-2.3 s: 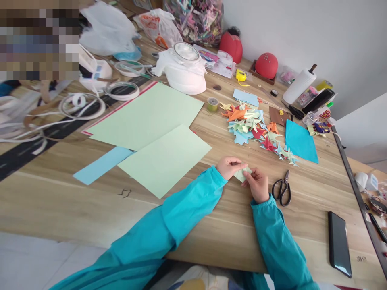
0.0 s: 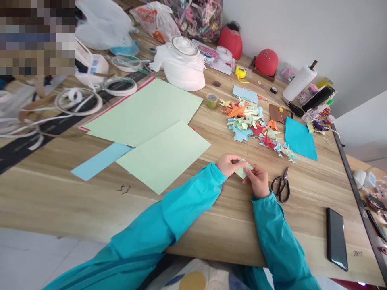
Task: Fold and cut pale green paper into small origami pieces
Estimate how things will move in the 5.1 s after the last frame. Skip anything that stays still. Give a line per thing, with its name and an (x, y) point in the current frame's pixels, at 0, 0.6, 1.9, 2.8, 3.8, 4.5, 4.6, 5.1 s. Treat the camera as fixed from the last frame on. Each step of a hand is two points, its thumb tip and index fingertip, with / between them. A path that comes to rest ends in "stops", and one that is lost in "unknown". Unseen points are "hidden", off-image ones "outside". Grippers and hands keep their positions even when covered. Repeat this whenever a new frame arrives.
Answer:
right hand: (245, 169)/(245, 171) (245, 169)/(245, 172) (247, 168)/(246, 173) (246, 169)/(245, 173) (247, 170)/(246, 173) (247, 170)/(249, 178) (247, 169)/(249, 177) (243, 173)/(244, 179)

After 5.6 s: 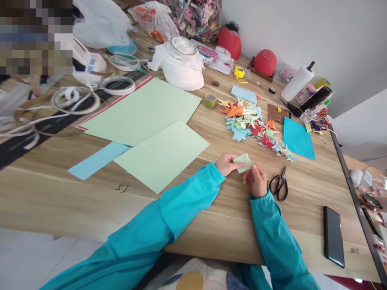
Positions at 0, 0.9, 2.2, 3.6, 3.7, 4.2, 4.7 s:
small folded pale green paper: (243, 163) (243, 175) (244, 172) (243, 172) (244, 172) (244, 171) (242, 168)
left hand: (249, 167)/(246, 165) (247, 183)/(245, 177) (250, 181)/(248, 176) (249, 178)/(247, 178) (249, 177)/(248, 178) (250, 178)/(248, 176) (249, 163)/(245, 166)
right hand: (253, 165)/(246, 175) (249, 167)/(247, 181) (252, 165)/(250, 179) (252, 166)/(245, 182) (256, 164)/(245, 179) (250, 167)/(248, 179) (246, 170)/(244, 180)

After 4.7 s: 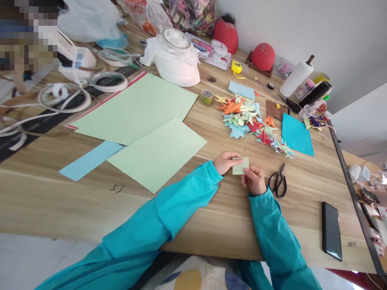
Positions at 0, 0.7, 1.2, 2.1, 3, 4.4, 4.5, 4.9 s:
small folded pale green paper: (240, 166) (242, 165) (247, 162) (248, 162) (249, 164) (245, 159) (245, 159) (242, 164)
right hand: (244, 168)/(243, 177) (246, 163)/(242, 176) (244, 165)/(242, 174) (245, 164)/(242, 172) (243, 167)/(241, 172) (246, 166)/(242, 169) (246, 167)/(242, 169) (244, 168)/(239, 171)

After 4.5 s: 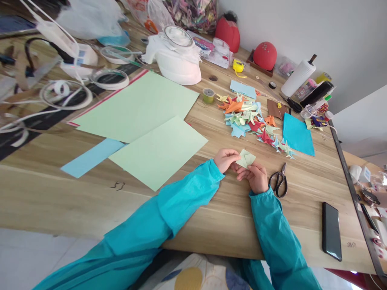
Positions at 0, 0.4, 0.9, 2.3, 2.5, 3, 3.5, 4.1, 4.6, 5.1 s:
small folded pale green paper: (246, 159) (243, 163) (240, 168) (240, 169) (240, 164) (241, 160) (245, 159) (245, 164) stops
left hand: (243, 157)/(240, 160) (248, 164)/(243, 156) (246, 162)/(243, 165) (246, 161)/(242, 166) (243, 156)/(241, 160) (247, 160)/(241, 160) (246, 155)/(243, 157) (247, 162)/(247, 157) stops
right hand: (247, 167)/(243, 168) (245, 167)/(240, 170) (243, 169)/(239, 174) (244, 172)/(239, 173) (246, 171)/(240, 169) (246, 162)/(240, 168) (249, 161)/(245, 165) (248, 162)/(248, 163) (249, 162)/(251, 159) (248, 163)/(248, 161)

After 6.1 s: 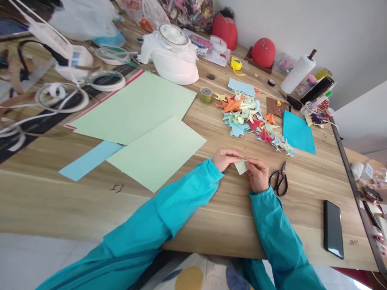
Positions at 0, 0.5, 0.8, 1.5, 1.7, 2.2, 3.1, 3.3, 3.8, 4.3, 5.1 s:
small folded pale green paper: (241, 166) (242, 165) (242, 166) (243, 166) (243, 166) (243, 166) (243, 167) (243, 168) (241, 170) (243, 172) (242, 178)
left hand: (244, 160)/(244, 158) (243, 159)/(244, 156) (243, 159)/(243, 157) (249, 162)/(245, 161) (249, 162)/(246, 163) (247, 162)/(245, 162) (249, 159)/(245, 164) (248, 160)/(245, 164) (247, 163)/(242, 167) (248, 165)/(244, 169) (247, 172)/(246, 174)
right hand: (247, 162)/(247, 161) (248, 162)/(249, 160) (248, 162)/(249, 160) (248, 160)/(249, 162) (248, 161)/(249, 162) (249, 161)/(248, 162) (249, 161)/(248, 162) (248, 161)/(248, 163) (246, 162)/(245, 168) (249, 162)/(247, 170) (244, 166)/(245, 178)

